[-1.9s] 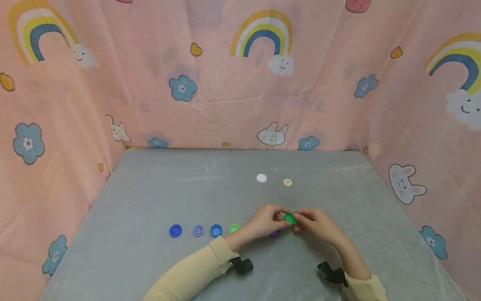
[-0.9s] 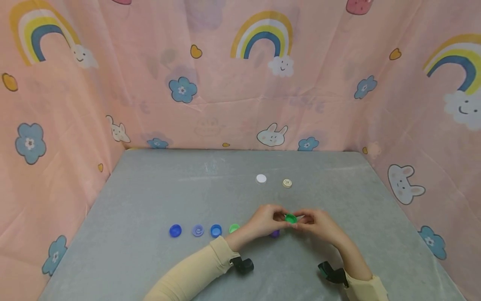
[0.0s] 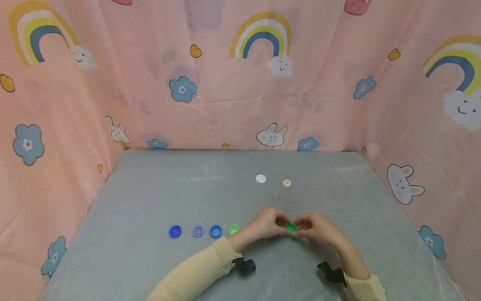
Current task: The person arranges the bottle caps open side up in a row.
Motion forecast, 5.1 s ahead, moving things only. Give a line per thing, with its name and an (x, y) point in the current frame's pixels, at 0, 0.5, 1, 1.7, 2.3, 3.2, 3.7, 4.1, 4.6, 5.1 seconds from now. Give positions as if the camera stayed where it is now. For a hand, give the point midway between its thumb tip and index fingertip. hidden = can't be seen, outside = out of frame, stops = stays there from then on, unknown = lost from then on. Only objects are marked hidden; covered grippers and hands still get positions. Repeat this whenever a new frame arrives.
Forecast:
left hand: (297, 228) (297, 229) (297, 230) (293, 214) (274, 186) (265, 180) (266, 181) (265, 181) (266, 180) (271, 183)
right hand: (298, 229) (299, 231) (300, 232) (297, 219) (281, 186) (272, 181) (270, 181) (269, 182) (270, 182) (275, 186)

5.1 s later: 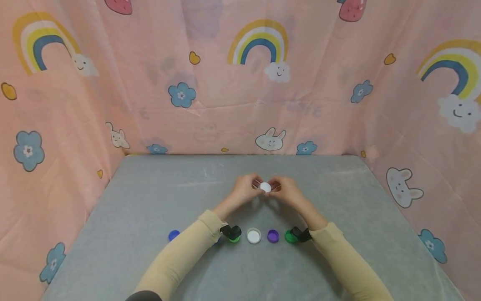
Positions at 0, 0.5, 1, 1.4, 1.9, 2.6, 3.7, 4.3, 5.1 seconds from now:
white bottle cap: (265, 187) (272, 197) (277, 205) (283, 212) (290, 219) (295, 222) stops
left hand: (270, 187) (277, 197) (282, 207) (287, 213) (294, 220) (300, 223) (302, 216) stops
right hand: (274, 189) (280, 199) (285, 208) (290, 214) (297, 221) (302, 222) (307, 219) stops

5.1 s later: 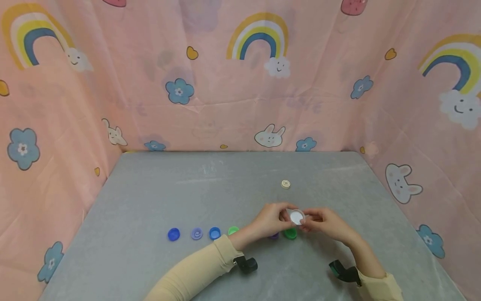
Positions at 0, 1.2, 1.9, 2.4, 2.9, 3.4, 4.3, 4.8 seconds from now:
white bottle cap: (297, 217) (304, 222) (307, 227) (307, 230) stops
left hand: (303, 216) (307, 221) (311, 225) (311, 228) (311, 229) (310, 221) (294, 186) (292, 186)
right hand: (306, 216) (312, 223) (316, 230) (316, 231) (317, 231) (314, 219) (301, 183) (295, 184)

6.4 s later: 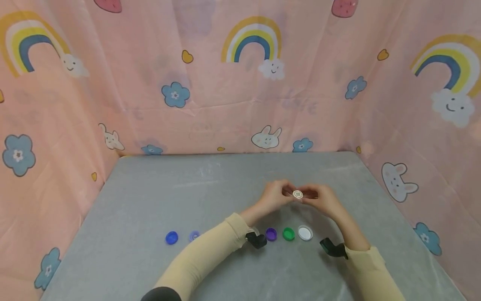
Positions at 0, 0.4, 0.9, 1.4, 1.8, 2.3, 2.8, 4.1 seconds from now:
small cream bottle cap: (298, 195) (302, 203) (307, 210) (311, 214) (315, 217) (316, 217) (316, 218) (322, 223)
left hand: (302, 194) (306, 202) (312, 211) (316, 214) (318, 217) (320, 216) (322, 218) (327, 223)
right hand: (305, 194) (309, 202) (314, 209) (319, 212) (322, 215) (324, 215) (324, 215) (328, 223)

